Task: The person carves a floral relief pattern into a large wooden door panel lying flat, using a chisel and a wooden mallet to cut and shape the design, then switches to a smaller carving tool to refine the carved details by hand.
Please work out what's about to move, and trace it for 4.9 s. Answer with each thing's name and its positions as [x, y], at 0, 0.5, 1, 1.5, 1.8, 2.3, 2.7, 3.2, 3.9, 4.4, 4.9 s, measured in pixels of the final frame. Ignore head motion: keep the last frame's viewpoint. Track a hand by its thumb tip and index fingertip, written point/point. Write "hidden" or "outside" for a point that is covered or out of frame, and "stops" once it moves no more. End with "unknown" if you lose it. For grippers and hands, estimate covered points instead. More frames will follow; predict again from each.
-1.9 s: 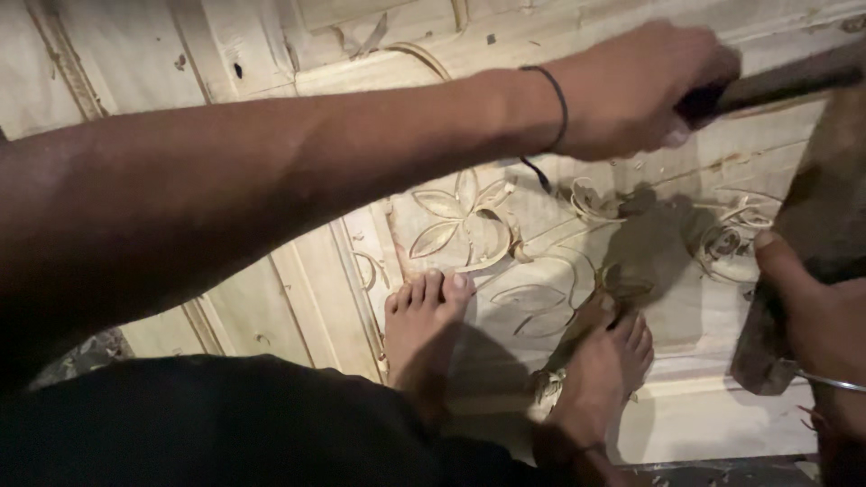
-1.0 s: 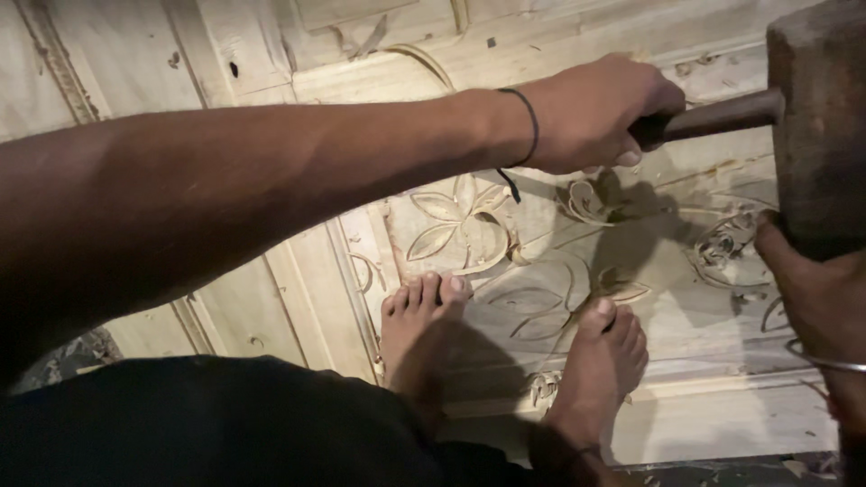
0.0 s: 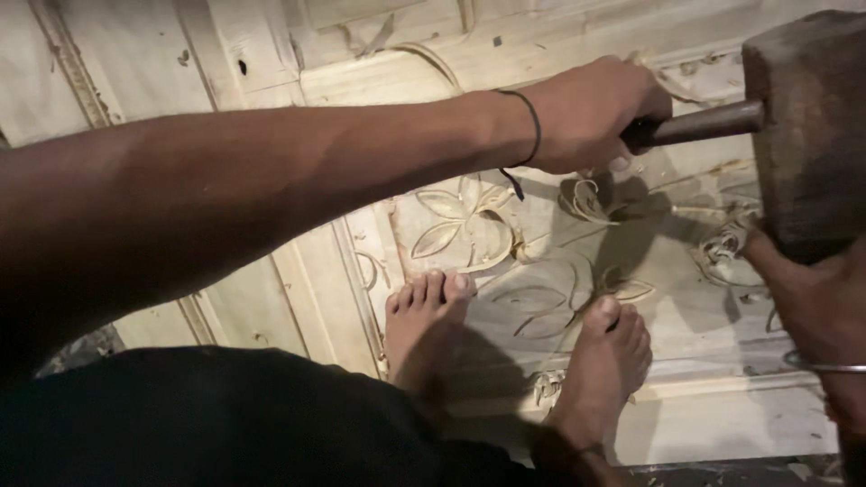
wooden-handled chisel: [640, 134] [641, 131] [626, 136] [611, 133] [578, 98] [618, 100] [629, 112] [637, 112] [648, 133] [633, 136] [624, 132]
wooden block mallet: [809, 183] [803, 285] [799, 185] [795, 250] [802, 211] [754, 248] [765, 233] [765, 240] [827, 220] [822, 185] [818, 220]
left hand: [623, 157]/[636, 135] [625, 157]/[640, 129] [605, 165]/[615, 141] [603, 161]/[606, 140] [570, 114]/[575, 107] [613, 126]/[619, 108] [611, 138]/[623, 123] [615, 138]/[628, 123] [630, 161]/[641, 131] [613, 160]/[630, 134] [608, 154]/[622, 129]
right hand: [770, 220]/[776, 234] [746, 223]/[776, 237] [755, 237]/[779, 243] [734, 243]/[789, 221] [732, 242]/[795, 221] [705, 283]/[766, 224] [698, 269]/[777, 206] [685, 276]/[801, 196] [781, 243]/[784, 272] [735, 236]/[772, 252] [768, 222]/[768, 225]

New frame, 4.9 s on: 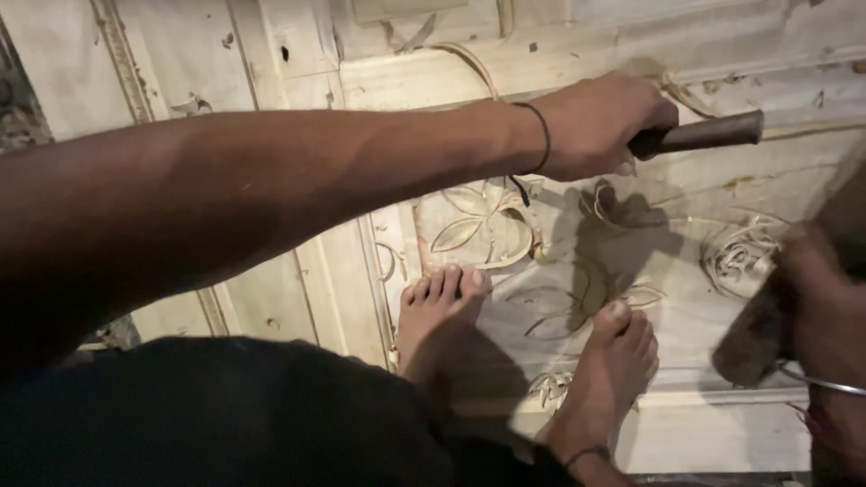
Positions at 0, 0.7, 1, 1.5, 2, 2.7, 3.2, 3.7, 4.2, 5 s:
wooden-handled chisel: [645, 142] [624, 144] [622, 142] [605, 146] [598, 144] [581, 159] [569, 160] [566, 160] [560, 157] [574, 105]
wooden block mallet: [825, 237] [782, 209] [802, 220] [823, 222] [796, 233] [727, 250] [806, 255] [711, 251] [771, 257] [741, 256]
left hand: [629, 162]/[644, 139] [612, 167]/[619, 150] [607, 168]/[614, 151] [592, 167]/[598, 155] [589, 171]/[594, 159] [571, 180]/[582, 167] [562, 187]/[573, 173] [557, 181]/[567, 173] [549, 182]/[559, 171] [577, 129]/[587, 111]
right hand: [778, 236]/[776, 240] [744, 251]/[774, 243] [766, 248]/[773, 261] [732, 264]/[790, 211] [725, 271]/[771, 235] [694, 293]/[782, 213] [702, 270]/[793, 233] [678, 290]/[769, 210] [667, 277]/[782, 198] [666, 285]/[798, 202]

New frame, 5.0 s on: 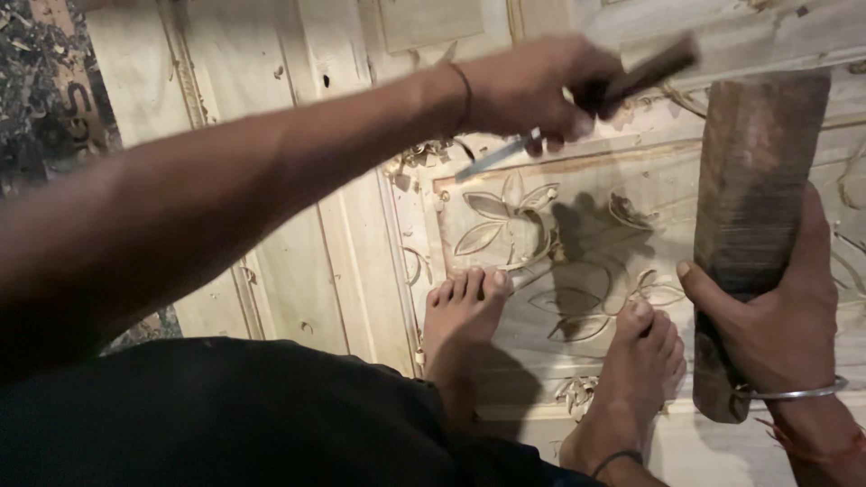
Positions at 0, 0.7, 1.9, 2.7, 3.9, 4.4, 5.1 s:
wooden-handled chisel: [582, 106] [565, 141] [548, 137] outside [832, 9] outside [846, 110]
wooden block mallet: [748, 230] [763, 222] [702, 188] [724, 242] [724, 242] [724, 242] [733, 238]
left hand: [585, 126]/[594, 111] [561, 166]/[573, 155] [543, 161]/[543, 149] outside outside/[781, 21] outside/[766, 42] [682, 126]/[722, 93]
right hand: [682, 271]/[801, 179] [687, 263]/[808, 169] [692, 255]/[744, 179] outside [828, 46]/[806, 91] outside/[827, 73] [826, 140]/[801, 160]

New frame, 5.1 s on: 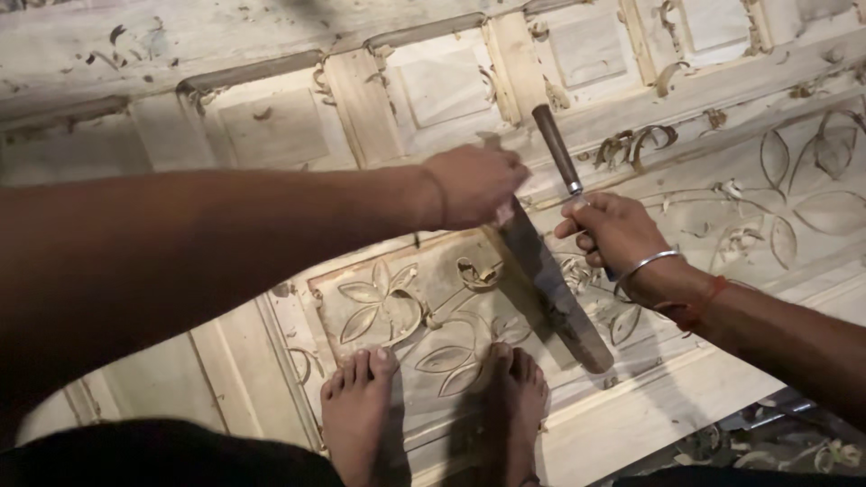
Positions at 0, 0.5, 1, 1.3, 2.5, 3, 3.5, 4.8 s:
wooden-handled chisel: [575, 189] [562, 198] [574, 195] [587, 179] [540, 199] [526, 188] [563, 155] [426, 269]
wooden block mallet: [545, 277] [538, 284] [463, 111] [405, 51] hidden hidden hidden hidden
left hand: [493, 206]/[511, 182] [470, 240]/[482, 226] [385, 125]/[383, 98] [478, 116]/[462, 94] [466, 161]/[449, 157] [241, 199]/[287, 152] [437, 140]/[467, 137] [439, 290]/[451, 282]
right hand: [571, 208]/[564, 221] [560, 216]/[550, 226] [571, 218]/[560, 224] [587, 196]/[567, 201] [548, 213]/[559, 222] [532, 203]/[537, 226] [556, 172]/[547, 185] [455, 302]/[448, 275]

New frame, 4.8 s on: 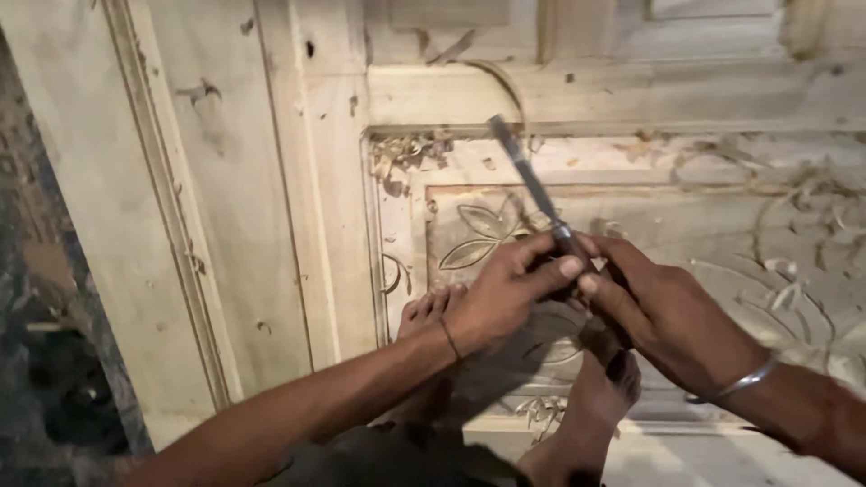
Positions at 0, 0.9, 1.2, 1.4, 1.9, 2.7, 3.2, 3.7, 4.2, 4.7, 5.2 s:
wooden-handled chisel: [562, 231] [555, 227] [555, 231] [559, 233] [546, 236] [543, 244] [550, 239] [541, 237] [531, 236] [552, 235] [524, 237]
left hand: [571, 265]/[587, 259] [477, 264]/[475, 248] [473, 263]/[473, 247] [472, 263]/[474, 248] stops
right hand: [588, 288]/[584, 246] [598, 276]/[569, 225] [601, 284]/[572, 233] [596, 284]/[570, 234] [591, 282]/[565, 235] [588, 292]/[567, 246] [585, 286]/[566, 244] [582, 284]/[562, 242] [575, 277]/[556, 234] stops

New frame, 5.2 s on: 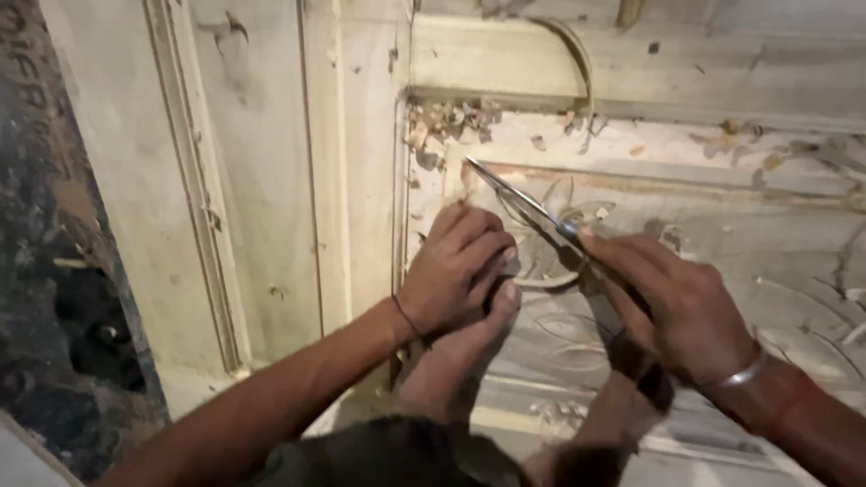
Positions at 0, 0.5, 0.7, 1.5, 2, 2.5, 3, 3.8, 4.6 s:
wooden-handled chisel: [568, 231] [593, 234] [581, 235] [586, 240] [566, 232] [567, 263] [537, 275] [483, 287] [479, 279]
left hand: [507, 259]/[508, 245] [508, 257]/[509, 244] [508, 256]/[509, 243] [507, 256]/[508, 243] [506, 256]/[507, 243] [504, 263]/[508, 252] [455, 273]/[458, 265] [475, 239]/[489, 255] [476, 232]/[483, 247]
right hand: [617, 286]/[601, 238] [617, 288]/[601, 240] [614, 291]/[596, 241] [617, 297]/[602, 249] [595, 282]/[583, 238] [605, 306]/[584, 257] [553, 315]/[537, 314] [484, 309]/[468, 313] [487, 306]/[467, 310]

